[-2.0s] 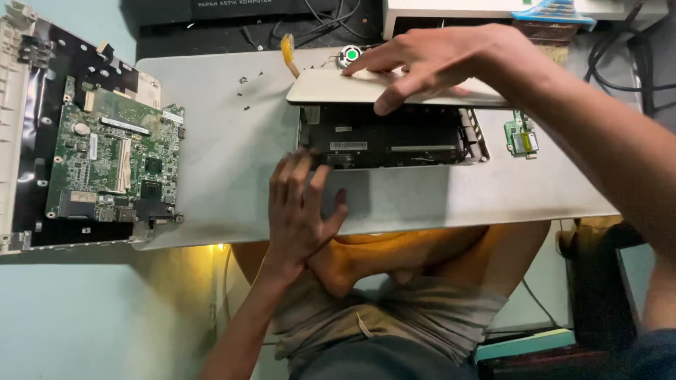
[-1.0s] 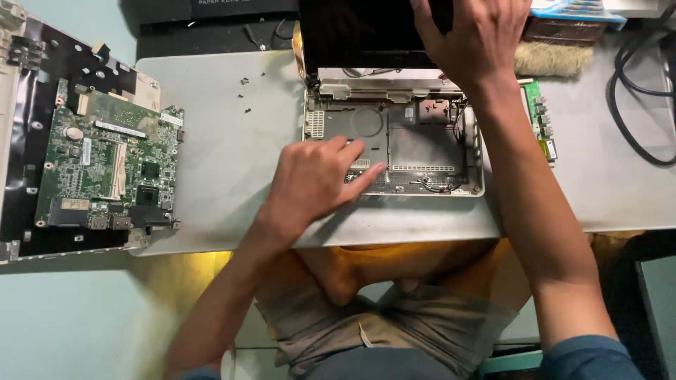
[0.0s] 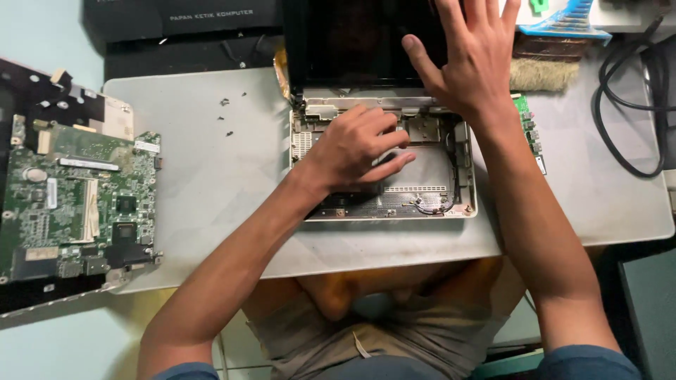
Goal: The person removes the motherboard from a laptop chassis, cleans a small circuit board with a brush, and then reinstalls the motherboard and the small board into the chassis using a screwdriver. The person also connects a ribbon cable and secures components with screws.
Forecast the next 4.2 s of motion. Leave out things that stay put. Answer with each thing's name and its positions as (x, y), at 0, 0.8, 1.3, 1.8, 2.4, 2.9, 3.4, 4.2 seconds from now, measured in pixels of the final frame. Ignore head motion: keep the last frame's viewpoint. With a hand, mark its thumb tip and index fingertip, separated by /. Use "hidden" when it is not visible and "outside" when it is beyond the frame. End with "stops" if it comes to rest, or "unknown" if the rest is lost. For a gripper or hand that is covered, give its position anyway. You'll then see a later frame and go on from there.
green laptop motherboard: (82, 201) (82, 201) (82, 201) (82, 201) (95, 209) (188, 181) (417, 80) (392, 159)
left hand: (412, 153)/(397, 144) (336, 73)/(333, 102) (372, 91)/(366, 87) (350, 84)/(350, 85) (360, 81)/(351, 95) (351, 80)/(343, 89) (321, 63)/(360, 38) (342, 77)/(392, 104)
right hand: (407, 35)/outside (388, 65)/(399, 12) (306, 148)/(303, 149) (65, 228)/(6, 230) (85, 225)/(0, 223) (209, 190)/(200, 186) (478, 123)/(477, 117) (445, 124)/(432, 104)

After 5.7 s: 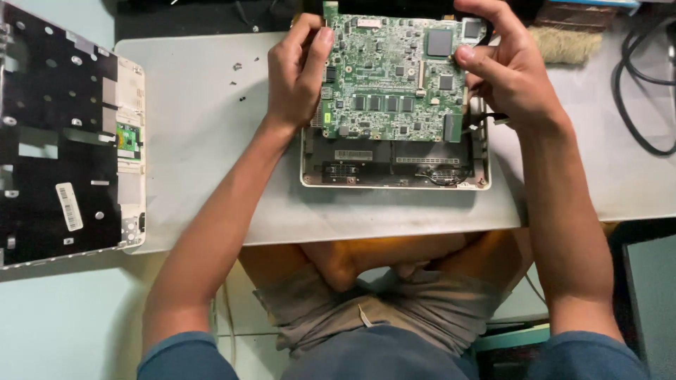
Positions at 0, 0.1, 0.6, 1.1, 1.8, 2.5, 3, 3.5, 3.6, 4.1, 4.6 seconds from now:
green laptop motherboard: (395, 78) (393, 80) (391, 88) (392, 90) (393, 94) (391, 85) (390, 83) (397, 69) (401, 60) (402, 55) (410, 62)
left hand: (328, 32)/(325, 54) (326, 34)/(322, 56) (321, 26)/(301, 56) (316, 40)/(315, 62) (316, 49)/(314, 69) (320, 47)/(313, 54) (315, 39)/(312, 53) (310, 38)/(325, 28) (321, 50)/(332, 21) (345, 73)/(321, 68) (333, 58)/(334, 64)
right hand: (458, 52)/(461, 9) (458, 53)/(460, 8) (459, 57)/(463, 6) (457, 59)/(453, 36) (456, 60)/(452, 16) (459, 54)/(451, 40) (461, 50)/(453, 39) (473, 36)/(486, 40) (482, 30)/(478, 22) (494, 28)/(511, 22) (498, 76)/(482, 3)

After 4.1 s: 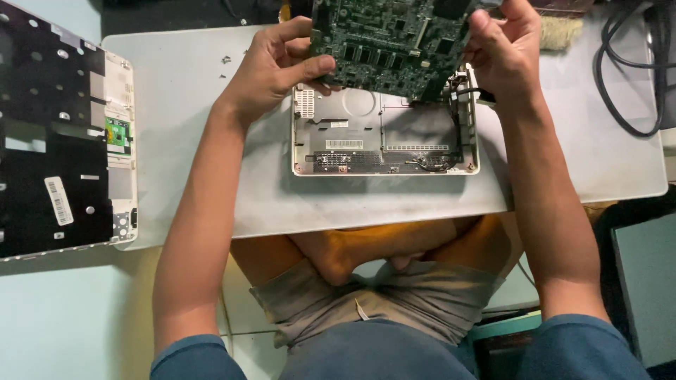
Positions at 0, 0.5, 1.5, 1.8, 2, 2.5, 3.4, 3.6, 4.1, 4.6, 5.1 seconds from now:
green laptop motherboard: (389, 44) (396, 48) (401, 32) (404, 32) (399, 29) (400, 25) (403, 29) (415, 22) (429, 39) (413, 58) (402, 60)
left hand: (333, 63)/(309, 59) (320, 48)/(321, 53) (351, 62)/(350, 61) (349, 56)/(350, 63) (343, 51)/(346, 59) (332, 56)/outside (329, 43)/outside (331, 50)/(330, 12) (364, 80)/(389, 84) (352, 79)/(359, 45) (328, 31)/(328, 54)
right hand: (478, 18)/(493, 11) (481, 59)/outside (468, 21)/(478, 5) (482, 32)/(487, 47) (511, 10)/(486, 25) (472, 21)/(483, 22) (477, 6)/(474, 25) (498, 17)/(489, 36) outside (477, 21)/(501, 43) (467, 19)/(482, 45)

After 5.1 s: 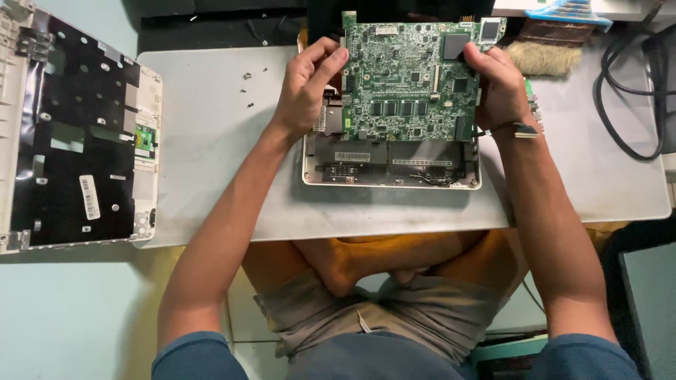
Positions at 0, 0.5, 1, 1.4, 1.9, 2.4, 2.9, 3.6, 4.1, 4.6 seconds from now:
green laptop motherboard: (410, 81) (407, 82) (402, 84) (402, 83) (394, 80) (393, 82) (402, 83) (395, 44) (417, 69) (408, 66)
left hand: (343, 53)/(342, 73) (344, 52)/(336, 75) (342, 50)/(334, 73) (341, 51)/(336, 72) (334, 44)/(333, 65) (335, 50)/(334, 69) (358, 75)/(342, 64) (351, 69)/(326, 44) (352, 68)/(353, 83) (354, 67)/(350, 49)
right hand: (471, 46)/(486, 70) (466, 46)/(474, 66) (505, 33)/(435, 30) (505, 35)/(438, 31) (469, 60)/(483, 84) (471, 47)/(426, 54) (471, 51)/(448, 53) (450, 98)/(464, 32) (525, 19)/outside (457, 67)/(472, 4)

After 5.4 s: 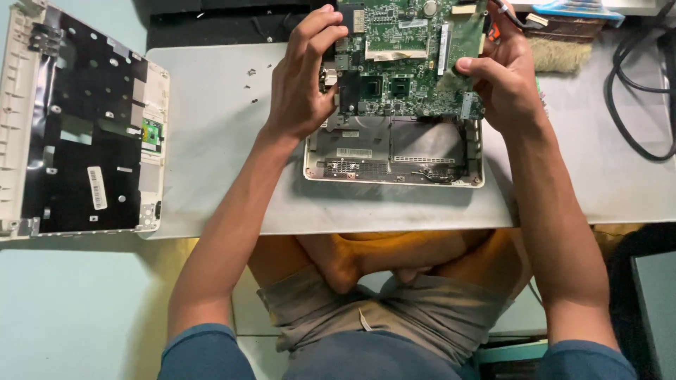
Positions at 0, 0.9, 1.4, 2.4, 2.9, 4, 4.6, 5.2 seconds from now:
green laptop motherboard: (410, 59) (407, 44) (394, 79) (384, 71) (380, 125) (363, 137) stops
left hand: (327, 73)/(344, 33) (315, 42)/(318, 11) (352, 73)/(347, 35) (321, 40)/(321, 30) (310, 64)/(308, 67) (320, 101)/(303, 111) (327, 106)/(296, 109) (398, 174)/(420, 120)
right hand: (460, 61)/outside (468, 52)/outside (434, 99)/(432, 101) (440, 72)/(459, 45) (430, 103)/(422, 63) (403, 141)/(396, 73) (409, 115)/(403, 76) (456, 61)/(452, 65)

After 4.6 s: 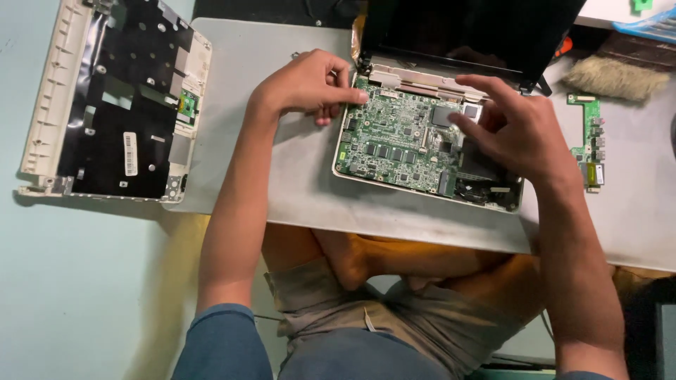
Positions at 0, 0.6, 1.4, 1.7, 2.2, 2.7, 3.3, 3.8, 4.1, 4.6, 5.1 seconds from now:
display ribbon cable with yellow tape: (357, 34) (357, 34) (357, 34) (357, 34) (357, 34) (349, 26) (383, 92) (371, 107) (370, 110) hidden hidden
left hand: (369, 101)/(337, 99) (434, 183)/(466, 129) (422, 177)/(439, 141) (432, 163)/(438, 136) (439, 133)/(430, 129) (345, 46)/(338, 36) (373, 85)/(372, 70) (378, 82)/(365, 85) (371, 77)/(352, 89) (432, 136)/(429, 109) (440, 192)/(470, 145)
right hand: (455, 122)/(456, 81) (517, 71)/(512, 75) (472, 141)/(495, 150) (485, 98)/(506, 123) (472, 101)/(485, 117) (434, 126)/(447, 104) (439, 121)/(448, 104) (439, 120)/(448, 104) (460, 104)/(472, 96) (545, 62)/(548, 75) outside/(660, 117)

